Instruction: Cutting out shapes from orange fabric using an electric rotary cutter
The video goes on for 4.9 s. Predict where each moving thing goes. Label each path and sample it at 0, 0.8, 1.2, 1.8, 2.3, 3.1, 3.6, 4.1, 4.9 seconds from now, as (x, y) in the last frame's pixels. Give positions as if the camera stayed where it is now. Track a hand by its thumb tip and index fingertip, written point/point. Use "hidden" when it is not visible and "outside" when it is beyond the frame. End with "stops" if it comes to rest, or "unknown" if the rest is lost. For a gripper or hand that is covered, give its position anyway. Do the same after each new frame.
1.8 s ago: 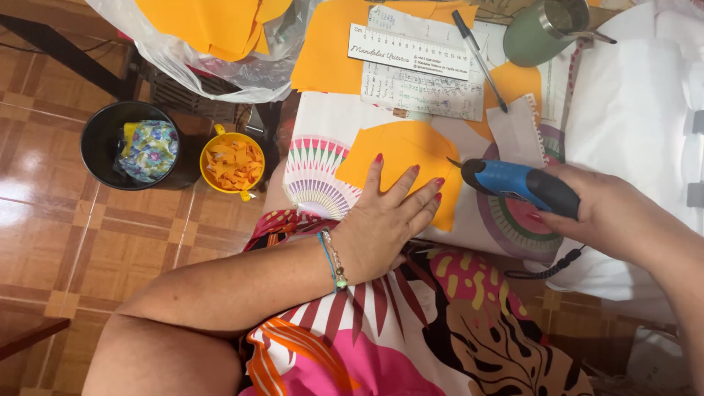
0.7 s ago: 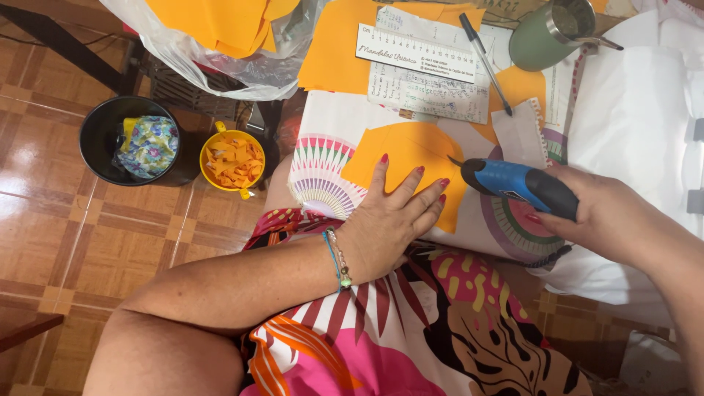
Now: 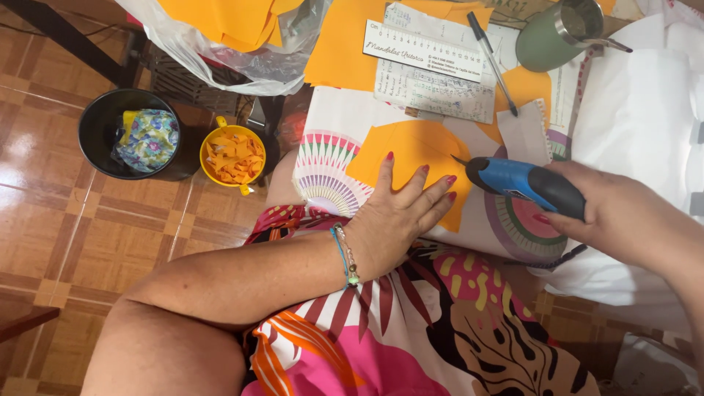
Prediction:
blue and black electric cutter: (519, 180) (513, 178) (508, 175) (498, 170) (488, 163) (466, 145) (451, 134) (577, 155) (578, 190)
orange fabric offcut: hidden hidden hidden hidden hidden hidden hidden (439, 131) (215, 54)
left hand: (419, 236)/(454, 196) (418, 236)/(453, 198) (418, 236)/(453, 198) (420, 232)/(453, 197) (420, 230)/(454, 198) (426, 220)/(454, 195) (425, 219)/(455, 195) (424, 258)/(459, 188) (218, 78)/(214, 99)
right hand: (552, 222)/(538, 184) (540, 219)/(532, 183) (537, 214)/(526, 175) (524, 204)/(514, 172) (512, 200)/(506, 160) (484, 182)/(484, 144) (477, 170)/(474, 135) (546, 190)/(565, 157) (563, 215)/(543, 200)

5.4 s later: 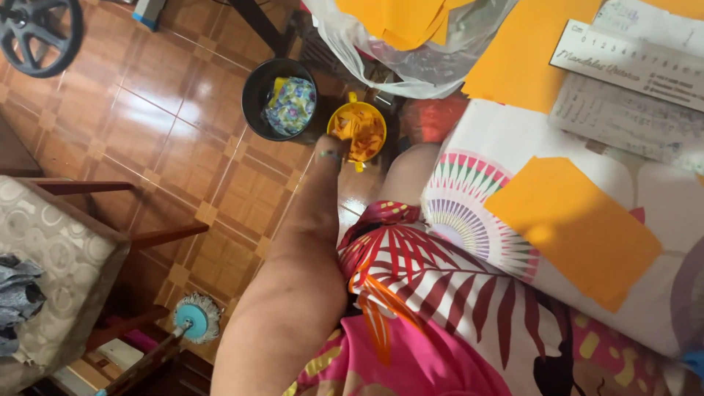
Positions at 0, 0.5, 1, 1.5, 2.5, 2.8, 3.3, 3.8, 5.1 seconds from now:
blue and black electric cutter: (693, 363) outside outside outside outside outside (698, 243) (698, 240) (691, 236)
stack of orange fabric pieces: (574, 229) (574, 229) (556, 213) (563, 229) (562, 214) (546, 214) stops
left hand: (351, 138)/(336, 136) (405, 166)/(408, 155) (571, 338)/(620, 261) (577, 296)/(573, 259) (523, 275)/(567, 241) (531, 316)/(565, 238) (530, 263)/(562, 234) (523, 270)/(569, 226) (530, 274)/(573, 222)
right hand: (688, 210)/(661, 216) outside outside outside outside outside outside outside outside

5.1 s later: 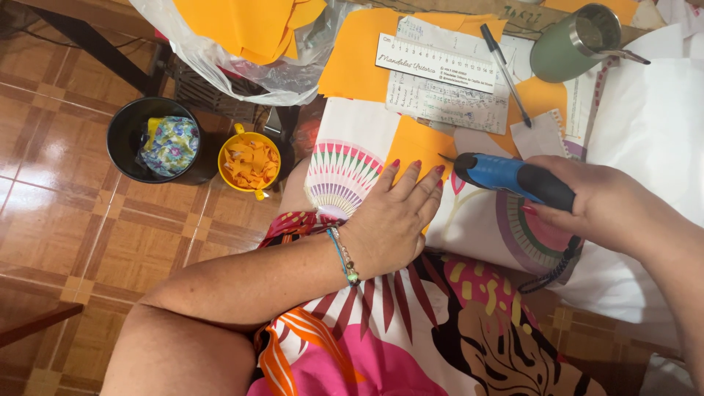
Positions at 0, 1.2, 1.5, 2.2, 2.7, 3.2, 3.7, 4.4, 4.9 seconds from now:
blue and black electric cutter: (510, 177) (494, 167) (488, 163) (475, 158) (463, 152) (452, 132) (486, 155) (508, 199) (506, 186)
orange fabric offcut: hidden hidden hidden hidden hidden hidden (434, 126) (240, 182) hidden
left hand: (425, 236)/(442, 187) (426, 235)/(441, 186) (426, 233)/(441, 186) (429, 229)/(442, 185) (428, 229)/(442, 185) (426, 232)/(444, 184) (419, 135)/(409, 113) (245, 185)/(242, 192) (232, 139)/(223, 142)
right hand: (540, 212)/(524, 180) (518, 201)/(513, 167) (512, 197)/(507, 164) (500, 195)/(490, 152) (482, 185)/(477, 145) (473, 171)/(473, 118) (489, 178)/(483, 138) (516, 185)/(493, 170) (535, 187)/(510, 162)

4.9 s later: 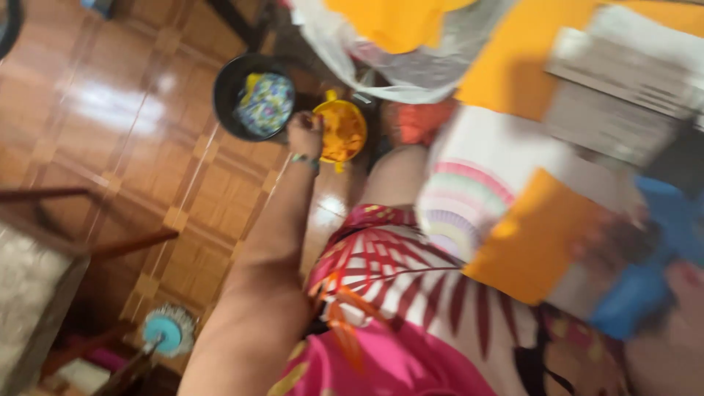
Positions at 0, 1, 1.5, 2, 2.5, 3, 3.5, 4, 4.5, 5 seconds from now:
blue and black electric cutter: (655, 247) outside outside outside (650, 370) (694, 336) (696, 338) (689, 333) stops
stack of orange fabric pieces: (533, 236) (520, 217) (524, 221) (557, 230) (558, 229) (559, 227) (554, 218) stops
left hand: (323, 116)/(314, 117) (544, 238)/(561, 199) (527, 264)/(562, 245) (510, 306)/(591, 276) (545, 285)/(582, 264) (549, 310)/(583, 273) (547, 289)/(582, 270) (541, 288)/(580, 268) (538, 289)/(580, 269) (539, 298)/(597, 262)
right hand: (703, 264)/(669, 218) outside outside outside outside/(679, 356) outside outside outside outside outside

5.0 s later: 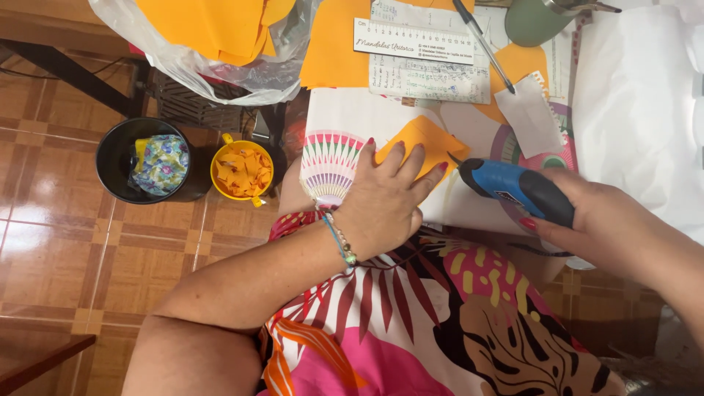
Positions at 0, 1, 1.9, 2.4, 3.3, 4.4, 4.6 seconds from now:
blue and black electric cutter: (514, 189) (503, 183) (490, 173) (478, 162) (462, 144) (553, 137) (537, 141)
orange fabric offcut: hidden hidden hidden hidden hidden (422, 57) (226, 114)
left hand: (423, 213)/(444, 166) (423, 212)/(447, 169) (421, 213)/(443, 172) (422, 213)/(441, 171) (419, 218)/(439, 173) (413, 70)/(398, 73) (231, 128)/(223, 140)
right hand: (539, 229)/(524, 184) (525, 225)/(515, 180) (502, 212)/(508, 169) (493, 203)/(495, 158) (481, 183)/(485, 145) (541, 174)/(527, 150) (532, 174)/(510, 157)

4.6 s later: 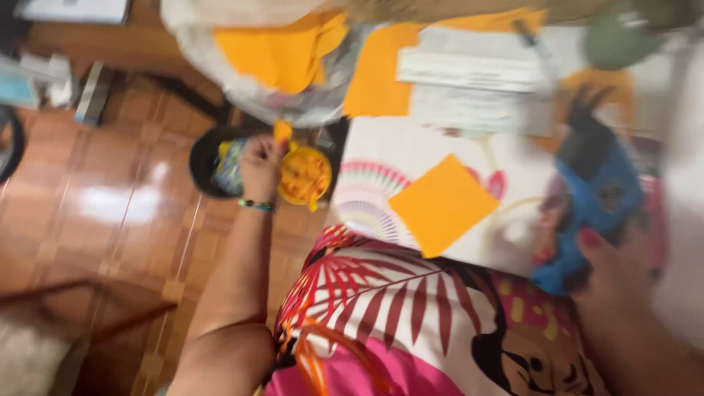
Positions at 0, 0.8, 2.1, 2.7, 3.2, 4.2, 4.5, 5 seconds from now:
blue and black electric cutter: (594, 192) hidden (597, 190) (589, 195) (550, 174) (588, 199) stops
stack of orange fabric pieces: (443, 205) (443, 205) (421, 193) (423, 206) (438, 217) (458, 178) (464, 170) (468, 163)
left hand: (285, 144)/(278, 154) (281, 164)/(272, 167) (449, 195)/(445, 142) (396, 262)/(456, 181) (453, 262)/(449, 173) (455, 190)/(445, 130) (445, 173)/(439, 146) (447, 158)/(441, 140)

